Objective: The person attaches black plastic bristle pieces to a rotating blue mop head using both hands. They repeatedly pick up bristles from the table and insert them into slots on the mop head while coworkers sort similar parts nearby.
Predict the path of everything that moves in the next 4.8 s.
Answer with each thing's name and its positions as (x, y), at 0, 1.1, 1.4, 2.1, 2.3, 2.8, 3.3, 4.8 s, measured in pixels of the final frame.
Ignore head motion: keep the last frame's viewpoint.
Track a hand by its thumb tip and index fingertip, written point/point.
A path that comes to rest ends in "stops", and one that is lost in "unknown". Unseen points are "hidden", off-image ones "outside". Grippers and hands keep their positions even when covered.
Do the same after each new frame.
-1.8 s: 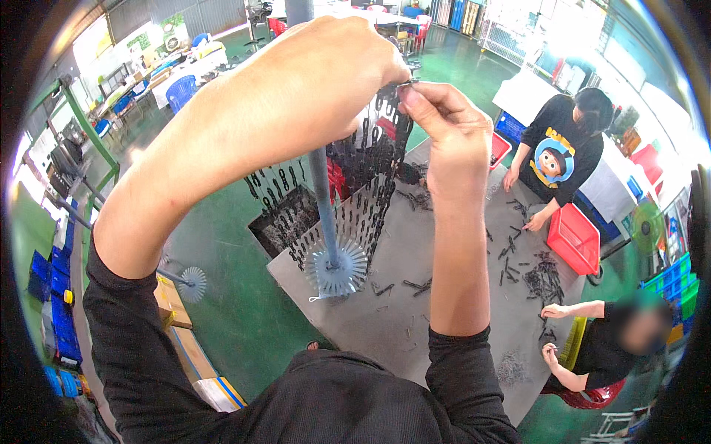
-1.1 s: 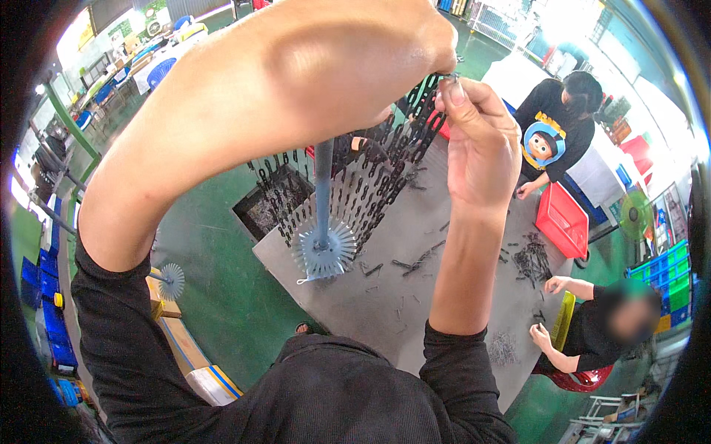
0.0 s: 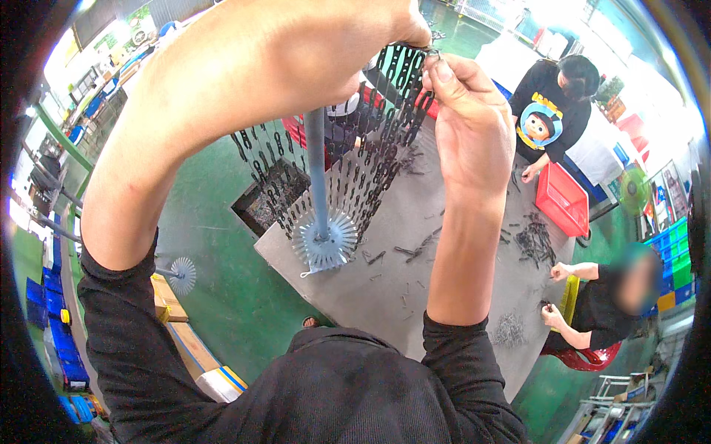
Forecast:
blue pole rack with slotted discs: (315, 158) (302, 149) (316, 144) (309, 147) (306, 153) (314, 156) (296, 162) (311, 172)
string of black plastic pieces: (398, 155) (457, 226) hidden hidden hidden hidden hidden hidden
string of black plastic pieces: hidden hidden (390, 136) (449, 210) hidden hidden hidden hidden
string of black plastic pieces: hidden hidden hidden hidden hidden (385, 152) (429, 200) hidden
left hand: (357, 63)/(417, 41) (324, 43)/(378, 2) (343, 39)/(382, 19) (308, 37)/(382, 7) (333, 38)/outside (343, 35)/(394, 16) (318, 41)/(376, 13) (268, 38)/(315, 8)
right hand: (441, 65)/(431, 58) (474, 88)/(481, 75) (395, 50)/(401, 45) (546, 124)/(556, 120) (451, 76)/(459, 62) (395, 50)/(396, 46) (523, 105)/(522, 100) (504, 92)/(502, 85)

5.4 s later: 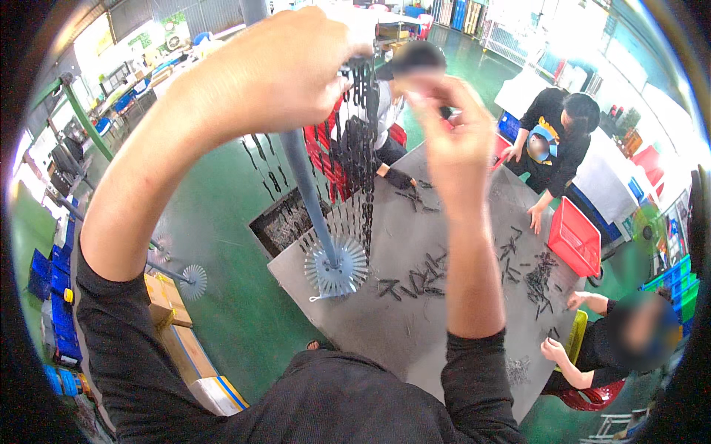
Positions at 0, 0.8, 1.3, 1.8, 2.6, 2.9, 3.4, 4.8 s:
blue pole rack with slotted discs: (304, 186) (332, 190) (325, 190) (335, 191) (318, 194) (326, 191) (325, 194) (313, 195)
string of black plastic pieces: hidden (402, 190) (445, 236) hidden hidden hidden hidden hidden
string of black plastic pieces: hidden hidden hidden (393, 185) (429, 231) hidden hidden hidden
left hand: (338, 78)/(366, 49) (366, 85)/(414, 70) (331, 79)/(382, 60) (384, 98)/(393, 85) (338, 93)/(385, 69) (380, 86)/(411, 61) (368, 85)/(402, 67) (347, 75)/(383, 59)
right hand: (410, 96)/(418, 79) (428, 96)/(424, 91) (550, 153)/(551, 146) (412, 102)/(416, 94) (515, 133)/(515, 130) (490, 127)/(498, 116) (406, 94)/(409, 91) (390, 83)/(396, 81)

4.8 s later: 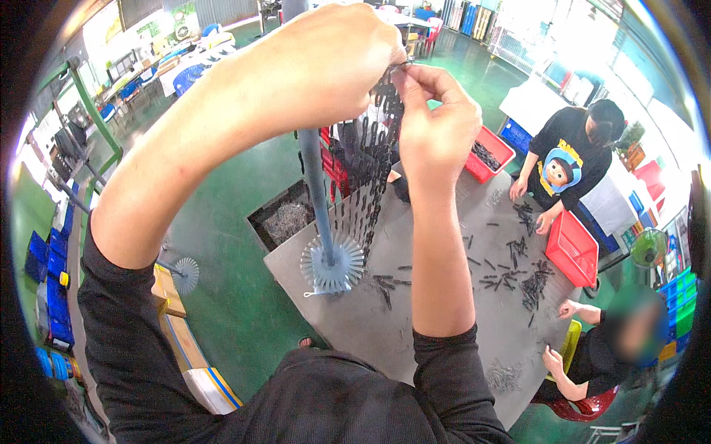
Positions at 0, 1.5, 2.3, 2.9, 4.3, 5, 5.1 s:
blue pole rack with slotted discs: (314, 183) (327, 179) (329, 183) (314, 185) (319, 183) (311, 184) (307, 184)
string of black plastic pieces: hidden hidden hidden hidden hidden (404, 224) (424, 223)
left hand: (356, 66)/(392, 52) (386, 71)/(415, 61) (399, 82)/(410, 79) (370, 79)/(391, 47) (381, 73)/(388, 55) (343, 69)/(362, 64) (337, 67)/(362, 61)
right hand: (398, 77)/(403, 76) (424, 84)/(423, 82) (440, 89)/(436, 85) (516, 149)/(525, 142) (428, 87)/(434, 80) (494, 110)/(489, 103) (523, 123)/(521, 119)

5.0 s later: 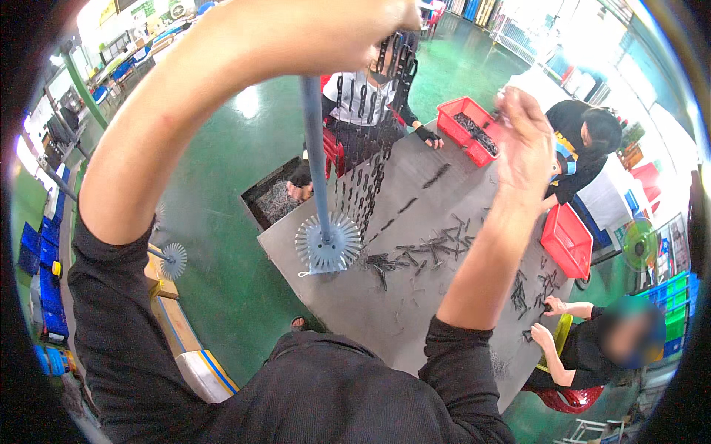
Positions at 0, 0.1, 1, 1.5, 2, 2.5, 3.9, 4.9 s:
blue pole rack with slotted discs: (317, 159) (312, 159) (319, 153) (319, 152) (326, 155) (335, 157) (323, 148) (331, 146)
string of black plastic pieces: (409, 204) (427, 204) hidden hidden hidden hidden hidden hidden
string of black plastic pieces: hidden hidden (394, 150) (436, 207) hidden hidden hidden hidden
left hand: (359, 37)/(378, 34) (354, 34)/(379, 31) (373, 49)/(382, 39) (368, 38)/(384, 44) (393, 52)/(396, 39) (400, 49)/(402, 46) (380, 49)/(401, 26) (375, 49)/(430, 16)
right hand: (508, 94)/(503, 87) (534, 111)/(532, 107) (420, 51)/(418, 46) (536, 124)/(537, 120) (427, 59)/(429, 57) (453, 60)/(450, 52) (417, 54)/(423, 51) (497, 107)/(507, 99)

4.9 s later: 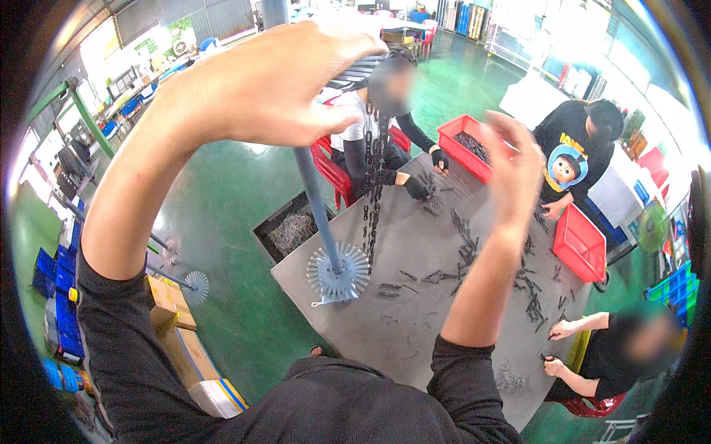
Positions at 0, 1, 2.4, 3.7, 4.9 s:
blue pole rack with slotted discs: (312, 191) (365, 203) (326, 163) (299, 204) (322, 195)
left hand: (343, 96)/(390, 53) (331, 73)/(382, 62) (323, 75)/(371, 61) (353, 82)/(372, 69) (318, 79)/(370, 62)
right hand: (480, 129)/(491, 118) (398, 97)/(402, 102) (486, 122)/(483, 115) (530, 132)/(531, 128) (540, 142)/(543, 136)

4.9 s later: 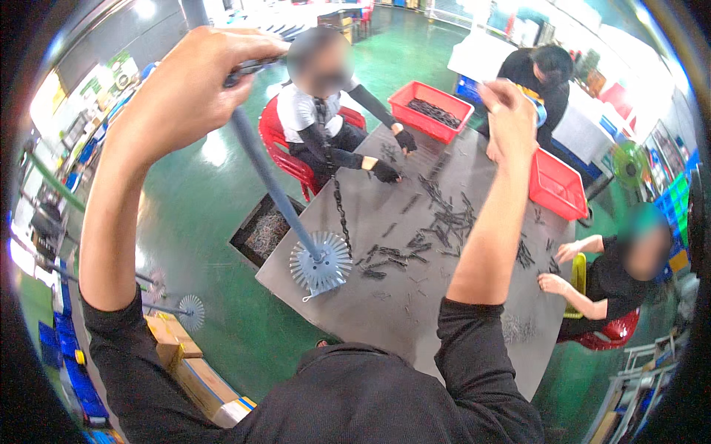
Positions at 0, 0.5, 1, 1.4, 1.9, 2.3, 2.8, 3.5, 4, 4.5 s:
blue pole rack with slotted discs: (270, 184) (264, 185) (269, 189) (271, 190) (272, 194) (281, 195) (267, 202) (232, 222) (154, 184) (110, 177)
string of black plastic pieces: hidden (328, 173) (359, 203) hidden hidden hidden hidden hidden hidden hidden
string of black plastic pieces: hidden hidden (329, 180) (329, 180) (335, 175) (352, 184) (465, 223) hidden hidden hidden
left hand: (242, 76)/(288, 47) (256, 78)/(283, 46) (260, 80)/(285, 65) (279, 79)/(300, 49) (282, 80)/(283, 77) (304, 88)/(315, 77) (255, 85)/(286, 64) (201, 164)/(204, 130) unknown
right hand: (480, 86)/(482, 80) (302, 73)/(311, 70) (396, 67)/(391, 59) (488, 109)/(499, 97) (330, 62)/(333, 59) (385, 68)/(376, 64) (520, 149)/(525, 144) (215, 147)/(212, 147) (104, 132)/(123, 134) (93, 128)/(104, 133)

